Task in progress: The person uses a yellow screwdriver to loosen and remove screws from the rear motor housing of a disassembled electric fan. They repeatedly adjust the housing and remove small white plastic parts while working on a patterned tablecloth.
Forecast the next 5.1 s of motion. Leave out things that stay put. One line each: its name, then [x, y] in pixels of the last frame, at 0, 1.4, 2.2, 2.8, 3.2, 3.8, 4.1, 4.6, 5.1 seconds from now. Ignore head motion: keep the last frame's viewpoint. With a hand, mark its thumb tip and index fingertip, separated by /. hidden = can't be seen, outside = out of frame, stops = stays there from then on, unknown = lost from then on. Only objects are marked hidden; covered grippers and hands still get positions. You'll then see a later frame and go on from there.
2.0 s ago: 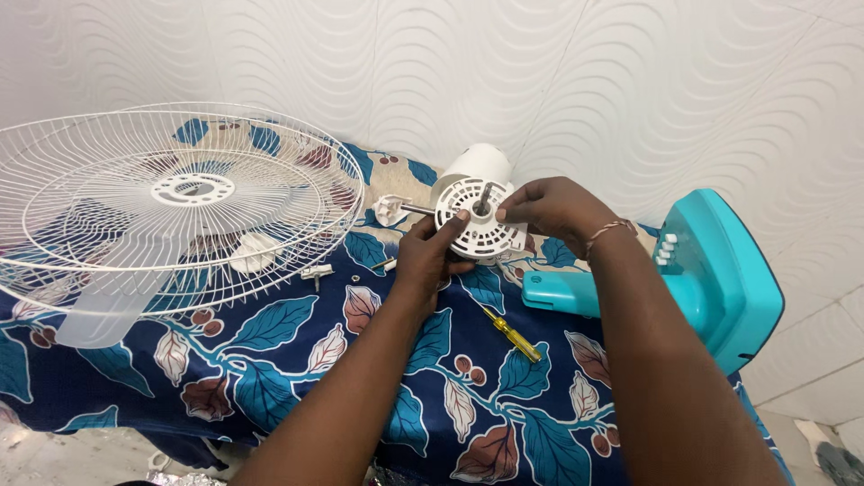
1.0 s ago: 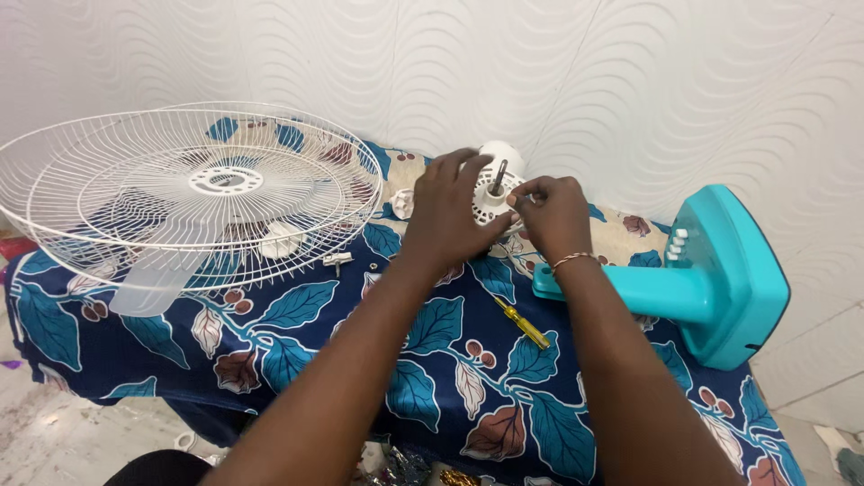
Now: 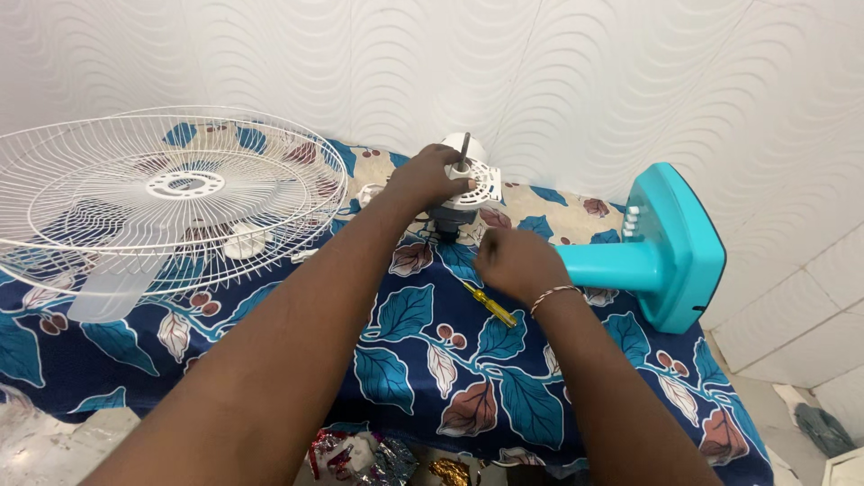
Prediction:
yellow screwdriver: [490, 304] [535, 147] [506, 128] [505, 133] [500, 131] [496, 127] [493, 127] stops
right hand: [478, 254]/[489, 257] [537, 145]/[545, 150] [500, 128]/[536, 74] [499, 132]/[521, 86] [493, 132]/[514, 88] [489, 120]/[509, 73] [487, 123]/[499, 89] [479, 112]/[493, 85] [484, 113]/[486, 77]

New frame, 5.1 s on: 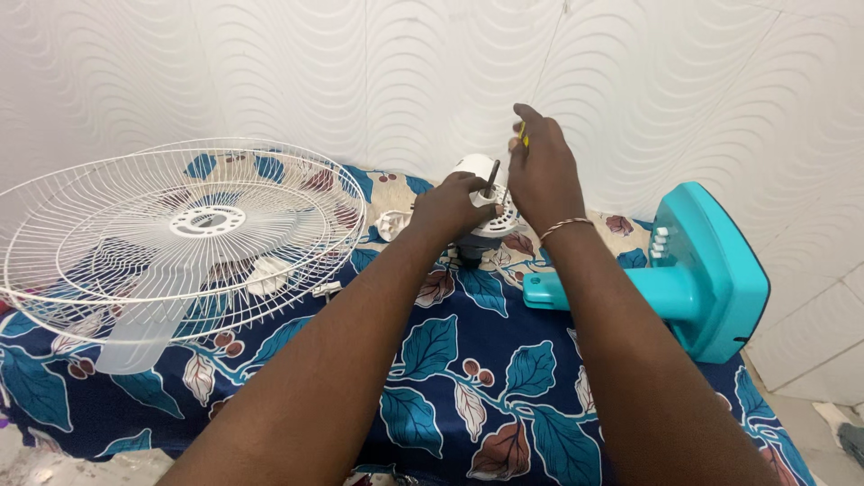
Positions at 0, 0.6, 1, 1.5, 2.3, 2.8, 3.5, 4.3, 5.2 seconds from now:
yellow screwdriver: [520, 151] [511, 166] [509, 158] [507, 154] [514, 158] [517, 157] [510, 167] [508, 162] [512, 154]
right hand: [513, 138]/[515, 102] [512, 138]/[513, 125] [492, 153]/[503, 131] [500, 148]/[496, 121] [511, 139]/[515, 114] [505, 133]/[521, 119] [518, 131]/[509, 108] [500, 146]/[507, 125] [511, 151]/[519, 114]

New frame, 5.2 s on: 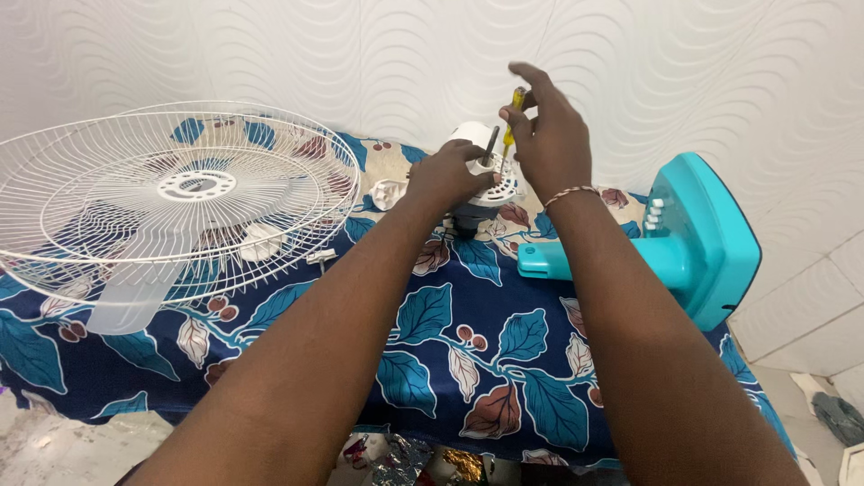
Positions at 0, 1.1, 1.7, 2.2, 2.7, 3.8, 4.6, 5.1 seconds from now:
right hand: [510, 122]/[518, 84] [512, 107]/[515, 73] [514, 110]/[522, 74] [508, 118]/[511, 84] [501, 116]/[513, 91] [510, 110]/[500, 88] [511, 116]/[516, 92] [519, 120]/[524, 96]

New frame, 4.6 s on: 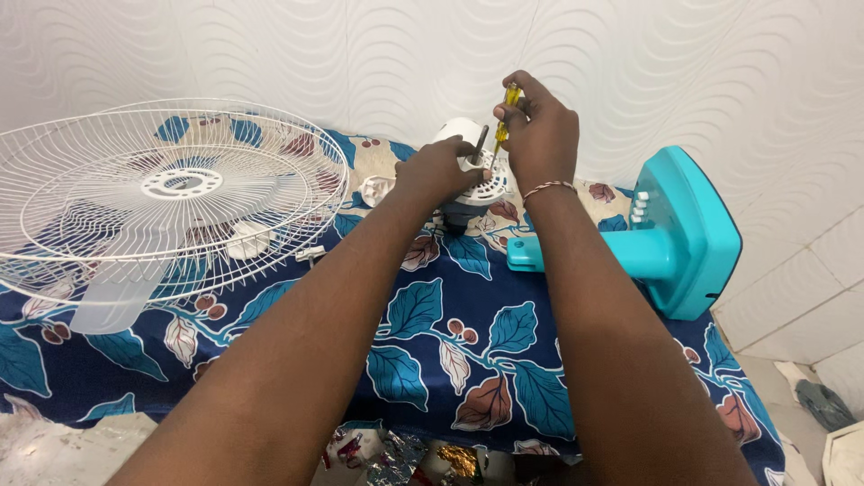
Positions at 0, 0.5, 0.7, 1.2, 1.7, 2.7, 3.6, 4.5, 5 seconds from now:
fan motor with white vented plate: [475, 188] [477, 189] [476, 190] [476, 185] [469, 196] [474, 238] [463, 237] stops
yellow screwdriver: [505, 119] [511, 125] [508, 129] [518, 153] [530, 274] [529, 253] [537, 249] [517, 237] [516, 240]
left hand: [489, 181]/[472, 158] [489, 185]/[475, 160] [491, 185]/[475, 159] [487, 185]/[472, 160] [477, 207]/[464, 177] [464, 266]/[479, 233] [426, 263]/[420, 212] [465, 239]/[455, 196] [458, 234]/[457, 199]
right hand: [500, 111]/[504, 86] [508, 114]/[512, 90] [502, 119]/[511, 95] [514, 143]/[527, 129] [546, 250]/[535, 242] [515, 246]/[512, 244] [531, 241]/[543, 221] [514, 243]/[519, 231] [512, 245]/[517, 233]

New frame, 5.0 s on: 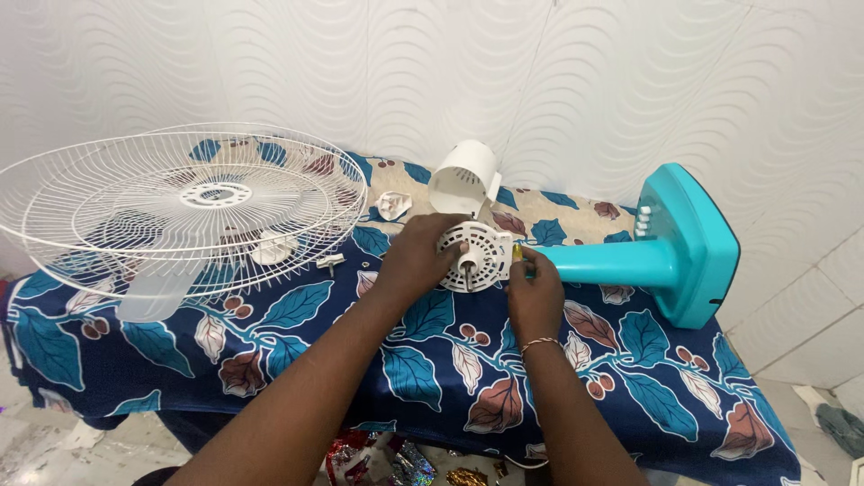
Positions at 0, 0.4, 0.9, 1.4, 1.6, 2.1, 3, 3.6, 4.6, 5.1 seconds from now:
yellow screwdriver: [518, 257] [517, 264] [500, 284] stops
small white plastic bracket: [393, 205] [393, 205] [393, 205] [393, 205] [393, 205] [402, 203] [411, 215] [398, 233] [387, 233] [412, 233]
left hand: [465, 249]/[464, 218] [409, 288]/[411, 253] [387, 275]/[391, 254] [367, 283]/[372, 249] [388, 252]/[374, 217] [393, 216]/[394, 182] [407, 231]/[401, 199] [398, 240]/[387, 218] [396, 256]/[388, 218] [410, 268]/[419, 239]
right hand: [515, 262]/[520, 252] [519, 267]/[519, 250] [518, 269]/[519, 263] [537, 265]/[527, 260] [536, 266]/[527, 260] [533, 266]/[525, 257] [531, 265]/[522, 256] [480, 283]/[493, 252] [460, 282]/[452, 257] [470, 289]/[475, 274]

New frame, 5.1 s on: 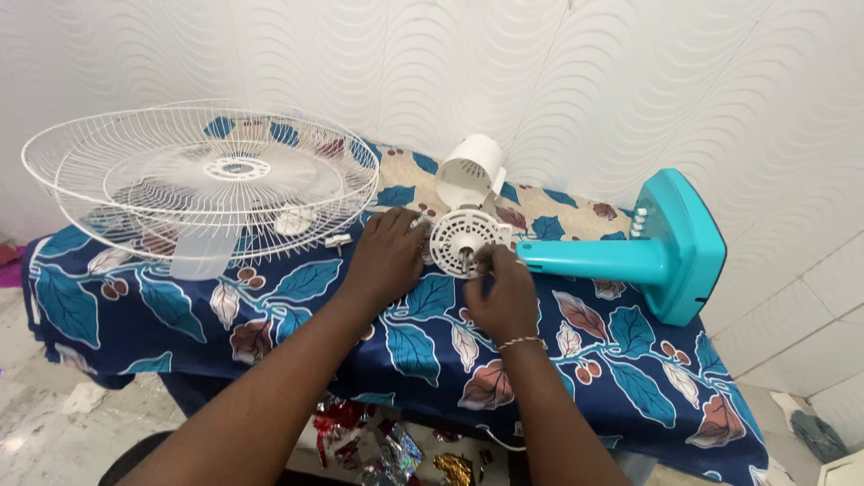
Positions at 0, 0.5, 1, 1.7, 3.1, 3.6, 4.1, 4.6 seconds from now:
fan motor with white vented plate: [467, 242] [467, 242] [467, 242] [467, 242] [472, 228] [429, 198] [453, 199] [460, 200]
small white plastic bracket: [420, 219] [400, 221] [402, 219] [399, 214] [383, 222] stops
left hand: [416, 252]/[426, 225] [404, 246]/[414, 236] [398, 247]/[408, 233] [415, 239]/[429, 215] [490, 230]/[462, 193] [433, 174]/[407, 164] [414, 173]/[425, 177] [413, 174]/[448, 180]
right hand: [474, 274]/[479, 260] [511, 241]/[512, 229] [503, 261]/[507, 254] [511, 258]/[515, 251] stops

